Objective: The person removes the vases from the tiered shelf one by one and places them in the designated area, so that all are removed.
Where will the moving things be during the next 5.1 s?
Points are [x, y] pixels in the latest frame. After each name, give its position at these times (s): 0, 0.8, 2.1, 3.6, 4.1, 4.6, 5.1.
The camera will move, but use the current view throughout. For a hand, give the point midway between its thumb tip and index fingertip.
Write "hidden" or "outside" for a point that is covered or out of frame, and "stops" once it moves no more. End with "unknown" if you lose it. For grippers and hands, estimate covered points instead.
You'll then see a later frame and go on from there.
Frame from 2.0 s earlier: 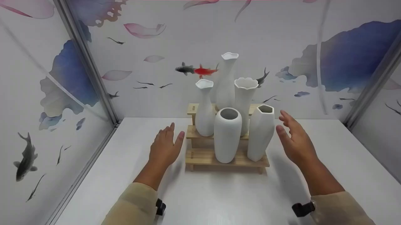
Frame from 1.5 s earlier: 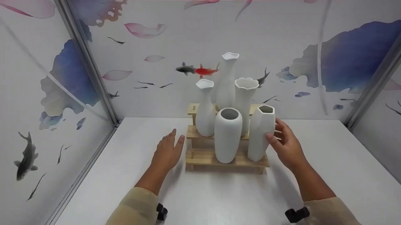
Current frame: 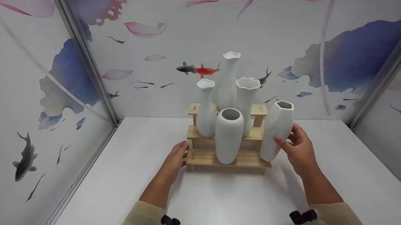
white faceted vase with pentagonal mouth: [276, 132] [296, 127] [282, 123] stops
left hand: [190, 142] [192, 154] stops
right hand: [282, 128] [302, 123] [286, 121] [292, 115] [295, 111] [275, 113] [256, 121]

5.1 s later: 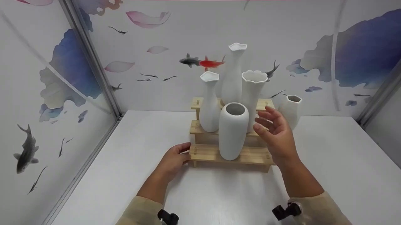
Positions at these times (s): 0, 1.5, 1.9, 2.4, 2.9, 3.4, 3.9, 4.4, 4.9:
white rounded cylindrical vase: [233, 131] [233, 131] [233, 131] [233, 131] [235, 130] [248, 123] [272, 111] [297, 105] [320, 105]
right hand: [262, 117] [238, 132] [237, 133] [236, 133] [238, 133] [251, 124] [276, 113] [299, 105] [322, 104]

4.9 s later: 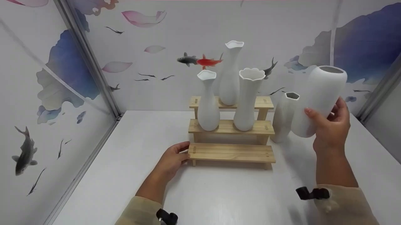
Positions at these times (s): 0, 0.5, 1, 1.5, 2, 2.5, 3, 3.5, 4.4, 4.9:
white rounded cylindrical vase: [318, 102] [327, 106] [320, 115] [315, 120] stops
right hand: [321, 101] [328, 106] [322, 114] [317, 119] [316, 121] unknown

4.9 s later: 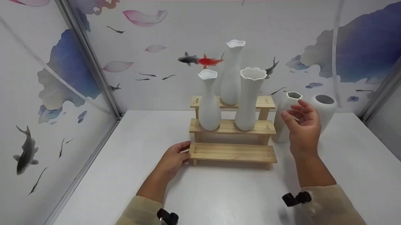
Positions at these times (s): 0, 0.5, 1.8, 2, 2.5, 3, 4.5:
white vase with wide scalloped rim: [249, 99] [249, 99] [249, 99] [248, 99] [249, 99] [258, 99] [346, 89]
right hand: [292, 107] [272, 112] [253, 111] [251, 109] [249, 106] [256, 105] [337, 98]

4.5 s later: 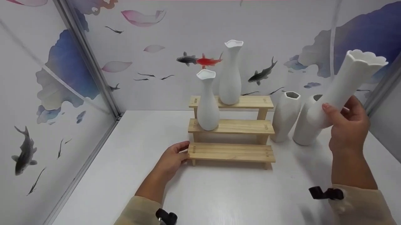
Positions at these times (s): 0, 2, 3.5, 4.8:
white vase with wide scalloped rim: [343, 89] [346, 122] stops
right hand: [335, 97] [342, 126] [354, 111] [249, 114]

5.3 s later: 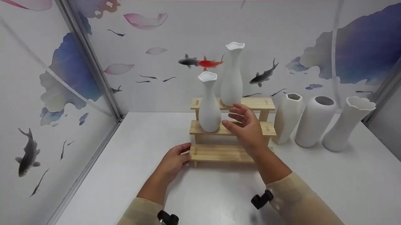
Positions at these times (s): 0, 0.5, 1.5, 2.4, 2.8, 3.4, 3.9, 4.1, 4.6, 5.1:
white bulbous vase with narrow neck: [209, 104] [209, 104] [221, 108] [273, 107] [294, 110] [306, 117] [307, 124] [306, 129] [305, 136] [303, 139]
right hand: [231, 114] [216, 112] [225, 118] [273, 117] [293, 118] [305, 125] [306, 132] [306, 135] [304, 143] [302, 145]

